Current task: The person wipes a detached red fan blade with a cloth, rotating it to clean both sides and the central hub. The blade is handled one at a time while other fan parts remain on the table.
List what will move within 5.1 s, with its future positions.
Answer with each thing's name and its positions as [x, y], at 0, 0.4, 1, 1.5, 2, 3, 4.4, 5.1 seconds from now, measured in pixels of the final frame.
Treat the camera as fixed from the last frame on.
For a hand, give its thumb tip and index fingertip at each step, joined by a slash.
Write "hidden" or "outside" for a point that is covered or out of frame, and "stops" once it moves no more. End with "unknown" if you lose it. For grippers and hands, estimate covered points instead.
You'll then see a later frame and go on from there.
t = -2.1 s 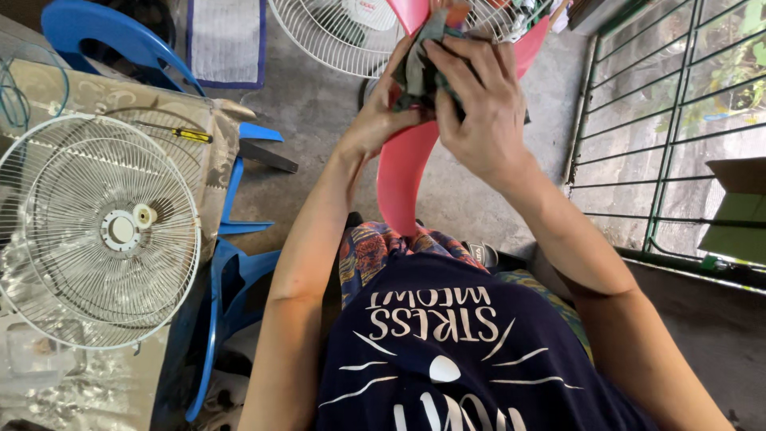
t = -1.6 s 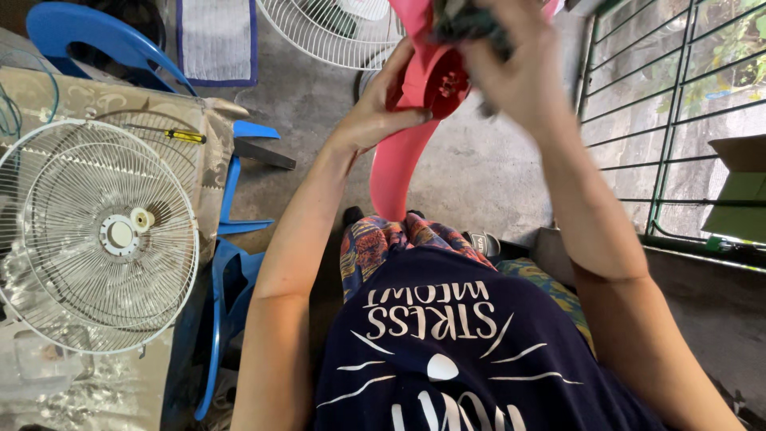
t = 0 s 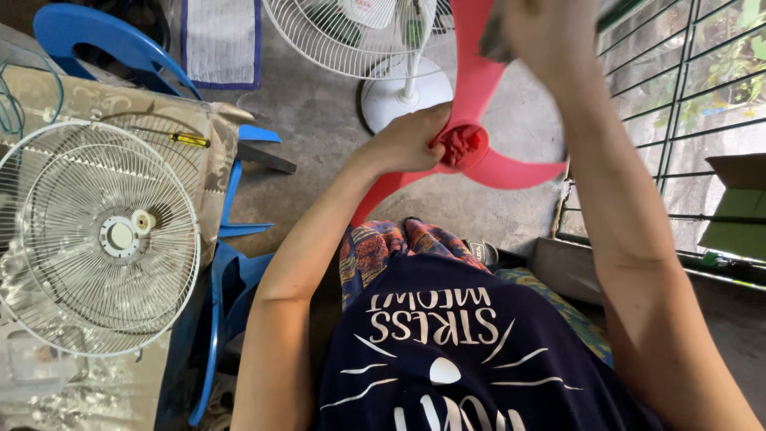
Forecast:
red three-blade fan propeller: [461, 146] [450, 145] [431, 125] [414, 132] [401, 128] [397, 128] [410, 139] [438, 100]
gray-green cleaning cloth: hidden [528, 67] [481, 26] [496, 36] [510, 24] [499, 18] [482, 50] [502, 79]
left hand: [436, 147]/[454, 114] [447, 152]/[472, 92] [464, 59]/[455, 12] [465, 81]/[465, 26] [447, 93]/[468, 16] [447, 87]/[459, 21] [440, 88]/[454, 25] [449, 25]/[433, 2]

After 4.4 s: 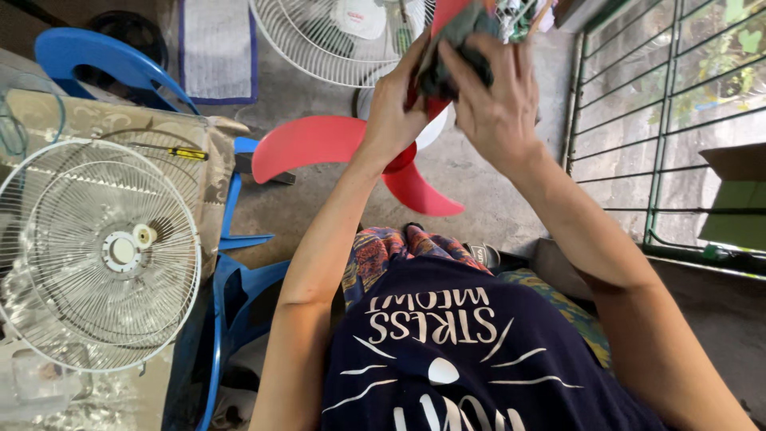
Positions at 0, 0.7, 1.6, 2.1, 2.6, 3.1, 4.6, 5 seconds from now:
red three-blade fan propeller: [395, 146] [420, 107] [414, 52] [385, 31] [379, 27] [396, 36] [383, 61] [398, 72]
gray-green cleaning cloth: [457, 57] [481, 83] [508, 65] [511, 63] [440, 87] [445, 51] [469, 127] [454, 59]
left hand: [421, 95]/[430, 34] [425, 35]/[408, 13] [421, 62]/[415, 41] [380, 21]/[376, 5] [368, 24]/[354, 3] [400, 47]/[394, 29] [395, 52]/[397, 33] [383, 40]/[413, 37]
right hand: [476, 76]/[451, 31] [487, 27]/[488, 14] [552, 23]/[525, 13] [494, 65]/[501, 45] [438, 121]/[416, 96] [478, 76]/[465, 34] [461, 109]/[435, 90] [452, 88]/[428, 63]

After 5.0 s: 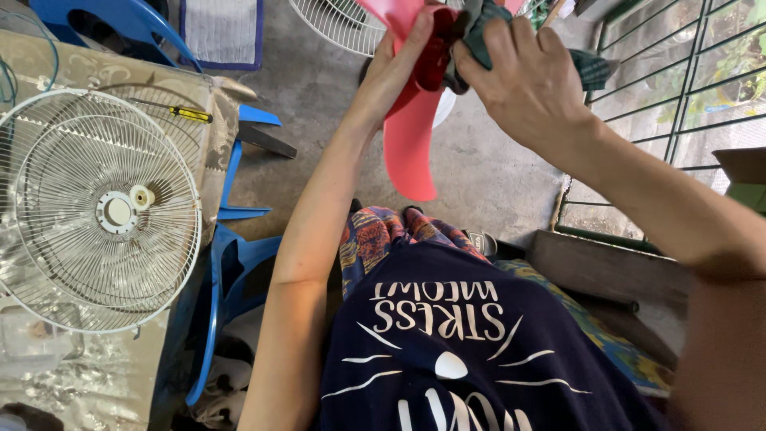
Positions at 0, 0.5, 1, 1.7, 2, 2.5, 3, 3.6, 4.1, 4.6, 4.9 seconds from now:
red three-blade fan propeller: [429, 50] [446, 68] [446, 68] [453, 75] [440, 50] [455, 43] [461, 41] [433, 33] [450, 39] [441, 34] [445, 43]
gray-green cleaning cloth: [491, 42] [486, 66] [492, 45] [501, 53] [520, 75] [476, 73] [469, 84] [484, 95] [470, 143] [520, 75] [488, 134]
left hand: [418, 13]/[447, 14] [459, 39]/[456, 28] [437, 13]/[471, 28] [462, 35]/[477, 36] [428, 23]/[457, 19] [442, 32]/[456, 20] [472, 52]/[466, 43] [424, 19]/[434, 17] [459, 60]/[457, 42] [432, 36]/[435, 22] [411, 37]/[420, 7]
right hand: [484, 73]/[463, 43] [496, 93]/[483, 77] [524, 58]/[498, 36] [517, 73]/[499, 56] [546, 96]/[517, 59] [496, 97]/[478, 68] [478, 103]/[466, 75] [488, 107]/[482, 63] [458, 115]/[441, 91] [522, 83]/[512, 44] [465, 116]/[472, 90]

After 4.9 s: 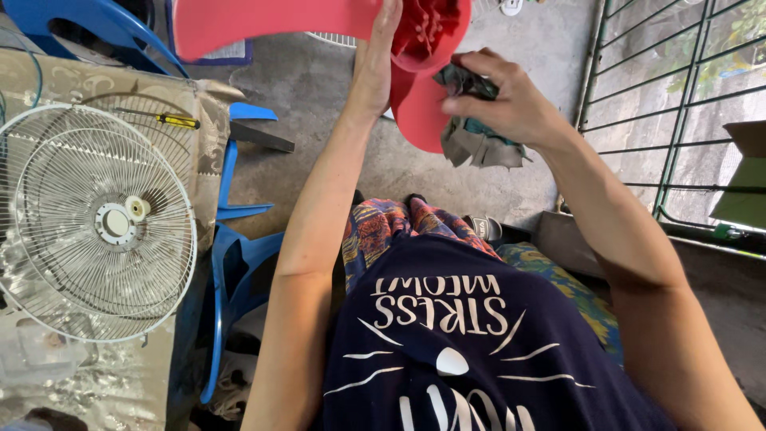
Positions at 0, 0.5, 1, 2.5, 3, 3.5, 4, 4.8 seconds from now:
red three-blade fan propeller: [427, 29] [452, 39] [451, 65] [438, 26] [453, 26] [453, 24] [447, 29] [433, 28]
gray-green cleaning cloth: [476, 122] [542, 97] [535, 47] [491, 90] [499, 32] [465, 66] [451, 131] [478, 56]
left hand: [391, 25]/outside [400, 74]/[392, 72] [448, 48]/[451, 39] [422, 10]/[425, 1] [457, 26]/[446, 16] [426, 17]/[440, 8] [420, 33]/[430, 16] [402, 26]/[427, 15]
right hand: [452, 105]/[457, 76] [506, 84]/[496, 64] [544, 62]/[529, 44] [494, 100]/[478, 69] [491, 74]/[497, 43] [474, 95]/[464, 49] [446, 104]/[432, 88] [473, 83]/[478, 30]

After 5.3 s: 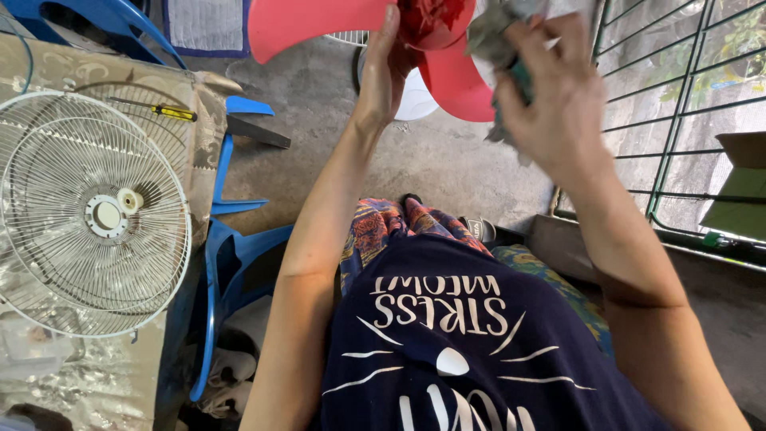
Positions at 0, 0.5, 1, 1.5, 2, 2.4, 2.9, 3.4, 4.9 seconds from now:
red three-blade fan propeller: [431, 19] [440, 17] [434, 16] [463, 16] [455, 20] [456, 20] [426, 16] [422, 20] [372, 13]
gray-green cleaning cloth: [503, 60] [442, 84] [481, 22] [462, 61] [496, 77] [477, 100] [545, 85] [450, 59] [460, 41]
left hand: [388, 16]/outside [408, 21]/outside [404, 13]/outside [444, 35]/[450, 38] [430, 24]/[431, 4] [437, 41]/[444, 30] [387, 13]/outside [401, 29]/[425, 33] [397, 1]/outside
right hand: [512, 78]/[517, 40] [447, 90]/[447, 57] [494, 64]/[494, 15] [456, 87]/[458, 54] [496, 94]/[497, 59] [485, 51]/[477, 37] [575, 40]/[571, 40] [454, 82]/[467, 38] [465, 91]/[473, 47]

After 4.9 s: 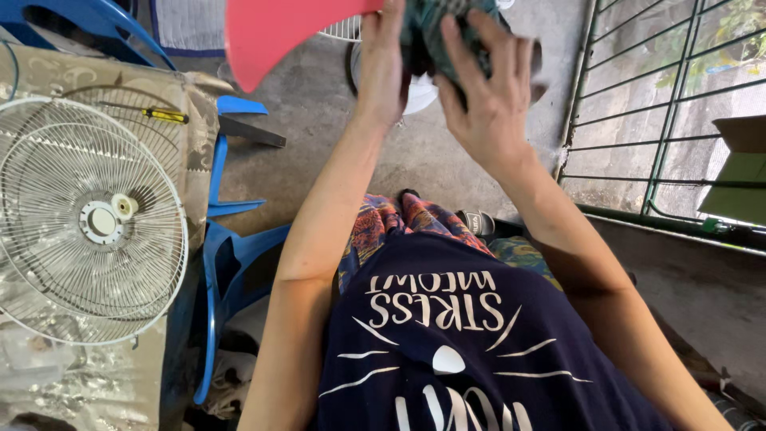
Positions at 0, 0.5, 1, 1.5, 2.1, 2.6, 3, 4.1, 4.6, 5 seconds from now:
red three-blade fan propeller: [359, 12] outside [385, 4] [440, 16] [414, 63] [381, 50] [422, 66] [408, 87] [406, 89] [381, 85]
gray-green cleaning cloth: [448, 38] [452, 39] [554, 64] [464, 103] [508, 29] [606, 19] [492, 57] [580, 4] [484, 43] [567, 51]
left hand: outside outside outside outside/[414, 6] [379, 36]/[413, 47] [377, 50]/[373, 11] [420, 73]/[415, 32] [411, 98]/[408, 70] [415, 104]/[407, 65] [380, 91]/[371, 44]
right hand: [455, 88]/[461, 44] [452, 85]/[440, 51] [558, 49]/[564, 11] [442, 93]/[444, 72] [497, 62]/[494, 54] outside [520, 29]/[499, 25] outside [525, 42]/[509, 25] [560, 23]/[563, 11]

